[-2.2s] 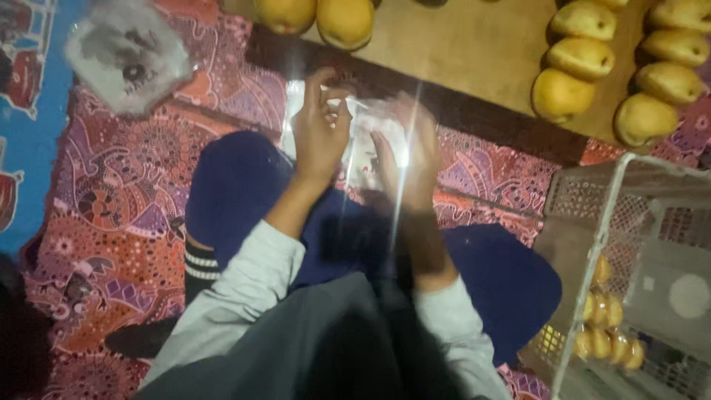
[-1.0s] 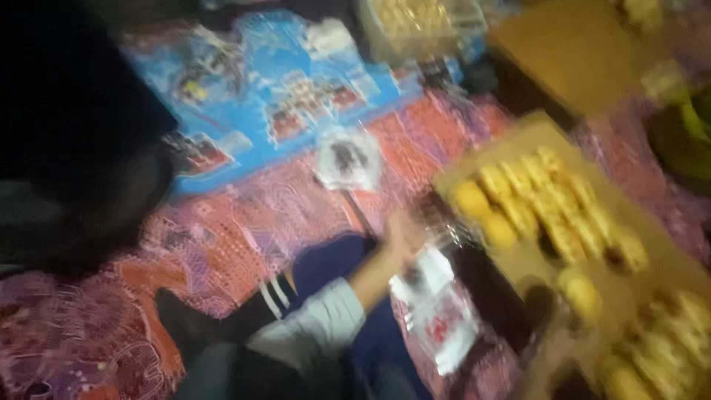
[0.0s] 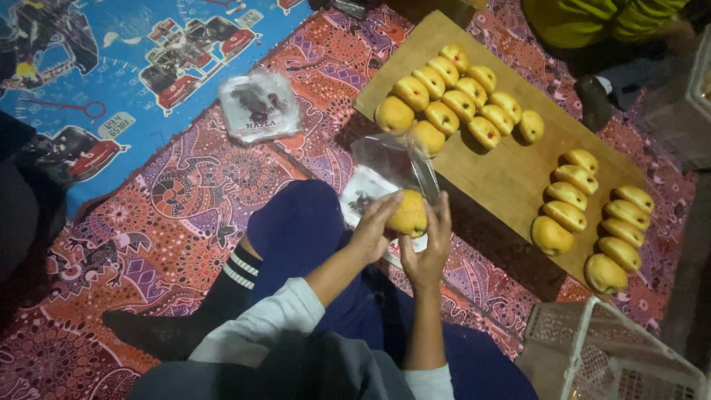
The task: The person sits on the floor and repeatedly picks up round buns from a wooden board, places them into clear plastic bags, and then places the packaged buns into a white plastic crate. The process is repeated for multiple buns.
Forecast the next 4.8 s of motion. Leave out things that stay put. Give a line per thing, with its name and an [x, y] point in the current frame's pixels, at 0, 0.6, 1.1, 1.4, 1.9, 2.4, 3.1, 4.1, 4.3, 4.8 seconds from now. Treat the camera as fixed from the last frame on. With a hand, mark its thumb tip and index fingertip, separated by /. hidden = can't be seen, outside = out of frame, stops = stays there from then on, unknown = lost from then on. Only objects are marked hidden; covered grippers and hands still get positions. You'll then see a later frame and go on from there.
round golden bun: [407, 212] [400, 224] [388, 230] [407, 228] [405, 215] [393, 209] [323, 247] [338, 252] [342, 250] [341, 232]
clear plastic bag with logo: [397, 178] [396, 199] [378, 218] [396, 216] [404, 206] [393, 209] [323, 241] [338, 247] [342, 245] [341, 231]
left hand: [395, 195]/[408, 192] [386, 199]/[393, 200] [355, 178]/[369, 173] [366, 180]/[364, 176] [408, 241]/[386, 206] [397, 262]/[409, 240] [321, 223]/[328, 215] [315, 217]/[320, 211] [323, 225]/[333, 231] [318, 223]/[315, 229]
right hand: [403, 232]/[425, 202] [396, 239]/[415, 215] [390, 249]/[401, 218] [398, 244]/[414, 219] [405, 232]/[421, 214] [408, 238]/[410, 218] [358, 242]/[359, 236] [355, 254]/[346, 242] [373, 238]/[354, 234] [365, 244]/[365, 253]

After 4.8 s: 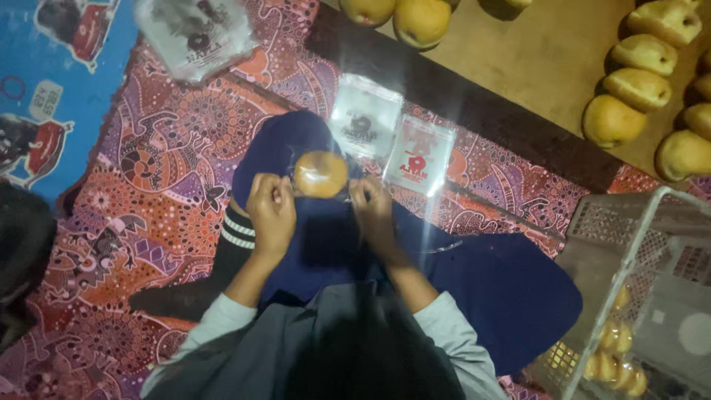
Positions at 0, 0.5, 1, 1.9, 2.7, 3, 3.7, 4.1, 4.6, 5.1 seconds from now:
round golden bun: [320, 174] [472, 152] [477, 159] stops
clear plastic bag with logo: [320, 172] [472, 149] [477, 157] stops
clear plastic bag with logo: [366, 118] [366, 118] [368, 119] [436, 195] [430, 169] [429, 171] [435, 169] [445, 172] [420, 130] [437, 110]
wooden board: [539, 17] [539, 17] [539, 17] [539, 17] [539, 17] [539, 17] [539, 17] [539, 17] outside outside
left hand: [288, 170]/[286, 178] [394, 103]/[399, 91] [364, 109]/[367, 102] [421, 182]/[432, 176] [418, 151]/[406, 122] [402, 149]/[409, 135] [405, 142]/[408, 140] [398, 128]/[403, 134] [420, 60]/[414, 74] [421, 57]/[416, 71]
right hand: [358, 173]/[360, 182] [489, 136]/[482, 140] [489, 149]/[502, 138] [443, 169]/[452, 146] [437, 168]/[436, 160] [436, 171]/[435, 161] [444, 167]/[443, 158] [462, 166]/[467, 151] [594, 133]/[580, 130] [567, 121]/[586, 120]

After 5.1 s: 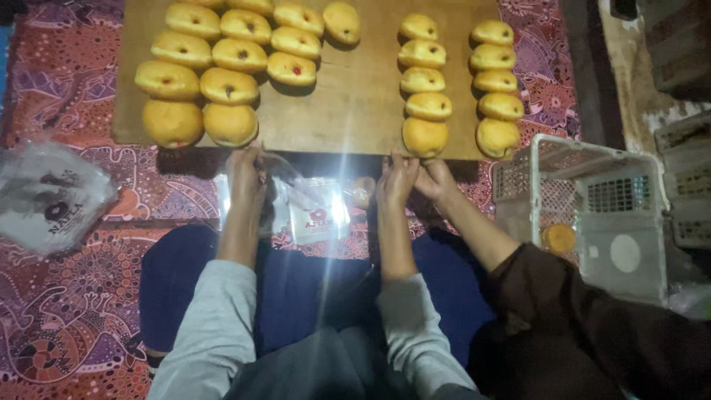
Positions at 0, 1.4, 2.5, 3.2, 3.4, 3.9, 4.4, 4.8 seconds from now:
clear plastic bag with logo: [278, 183] [240, 216] [249, 207] [265, 207] [278, 196] [286, 219] [281, 227] [282, 228]
wooden board: [322, 61] [298, 74] stops
left hand: [256, 144]/[257, 156] [228, 183]/[230, 183] [238, 198]/[235, 192] [245, 216]/[254, 194] [247, 197]/[263, 168] [275, 192]/[274, 188] [274, 205]/[273, 198] [274, 204]/[274, 198]
right hand: [396, 145]/[409, 139] [258, 279]/[243, 252] [248, 215]/[245, 198] [257, 223]/[255, 183] [264, 222]/[261, 185] [267, 233]/[256, 209] [267, 241]/[254, 211] [265, 240]/[252, 208]

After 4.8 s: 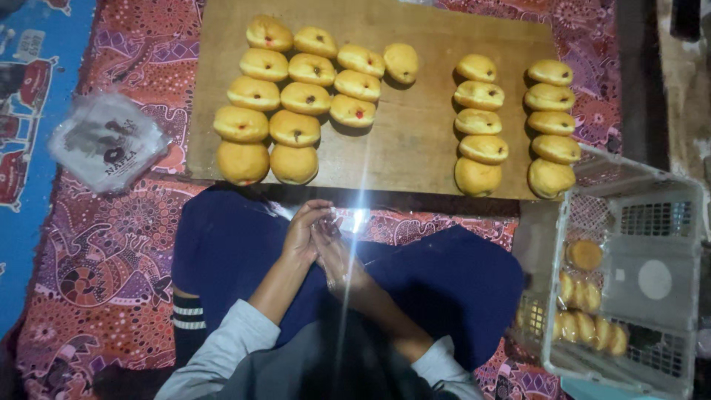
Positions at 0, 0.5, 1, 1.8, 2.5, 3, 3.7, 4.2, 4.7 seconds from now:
clear plastic bag with logo: [334, 242] [342, 242] [346, 247] [340, 242] [340, 242] [336, 241] [316, 226] [313, 226] [322, 227]
left hand: [325, 212]/[325, 205] [329, 212]/[339, 198] [332, 214]/[341, 199] [332, 213]/[339, 207] [330, 211]/[332, 206] [327, 210]/[327, 204] [304, 200]/[309, 199] stops
right hand: [321, 256]/[315, 229] [325, 250]/[323, 224] [344, 234]/[335, 215] [327, 249]/[321, 225] [323, 259]/[317, 233] [325, 265]/[318, 237] [330, 283]/[324, 273] [368, 249]/[363, 242] [357, 253]/[354, 250]

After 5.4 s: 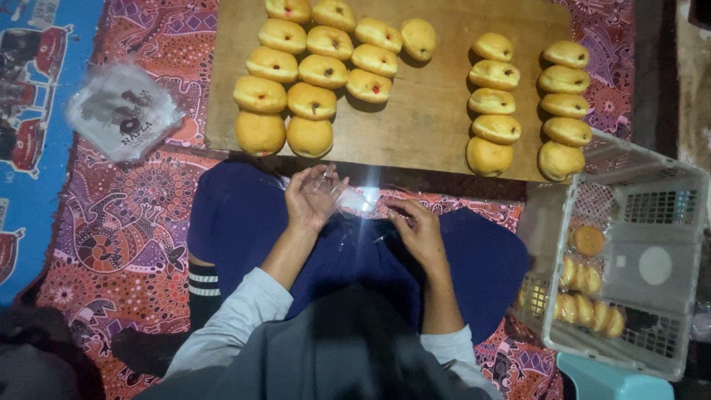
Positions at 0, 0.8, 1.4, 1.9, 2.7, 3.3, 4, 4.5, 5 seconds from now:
round golden bun: [492, 48] [477, 43] [346, 157] [269, 189] [230, 234] [255, 237] [239, 208] [341, 208] [369, 206]
clear plastic bag with logo: [328, 192] [326, 161] [355, 160] [276, 187] [240, 230] [255, 230] [247, 208] [340, 209] [367, 208]
left hand: [306, 170]/[320, 170] [303, 140]/[321, 135] [318, 142]/[336, 114] [312, 234]/[307, 207] [231, 220]/[234, 212] [190, 225]/[209, 208] [222, 228]/[223, 239] [324, 213]/[323, 213] [400, 166]/[400, 164]
right hand: [390, 212]/[390, 200] [471, 39]/[493, 51] [341, 180]/[373, 143] [304, 206]/[303, 174] [238, 214]/[225, 198] [272, 218]/[262, 213] [288, 203]/[290, 209] [359, 211]/[354, 197] [422, 166]/[424, 164]

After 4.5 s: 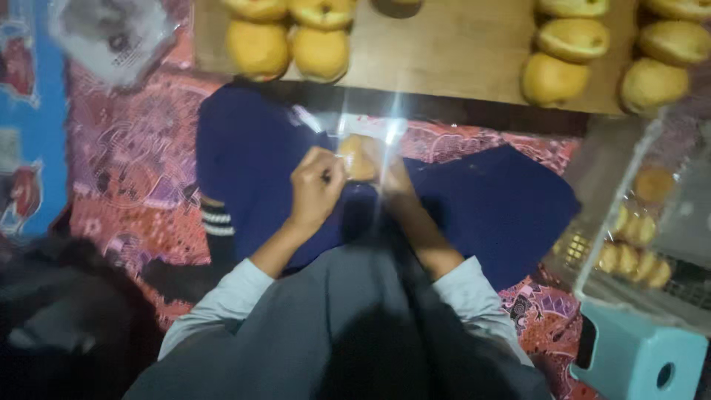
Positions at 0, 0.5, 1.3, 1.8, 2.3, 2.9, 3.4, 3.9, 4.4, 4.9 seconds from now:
round golden bun: [358, 158] [388, 156] [434, 154] [429, 159] [459, 162] outside hidden hidden hidden hidden
clear plastic bag with logo: [358, 156] [389, 155] [439, 155] [434, 160] [460, 160] outside hidden hidden hidden hidden
wooden board: [444, 6] [444, 6] [444, 6] [444, 6] [444, 6] [444, 6] [444, 6] [444, 6] outside outside
left hand: [338, 161]/[337, 160] [433, 100]/[433, 96] [433, 143]/[441, 128] [431, 154]/[426, 126] [458, 167]/[443, 118] [426, 141]/[428, 130] [429, 154]/[425, 147] [372, 108]/[359, 106] [327, 94]/[337, 102] [320, 81]/[329, 82]
right hand: [379, 158]/[375, 139] [460, 100]/[461, 97] [479, 124]/[469, 133] [517, 132]/[531, 118] [472, 165]/[476, 133] [710, 150]/[704, 139] [664, 109]/[676, 110] [592, 124]/[585, 127] [574, 114]/[558, 115] [560, 125]/[549, 123]

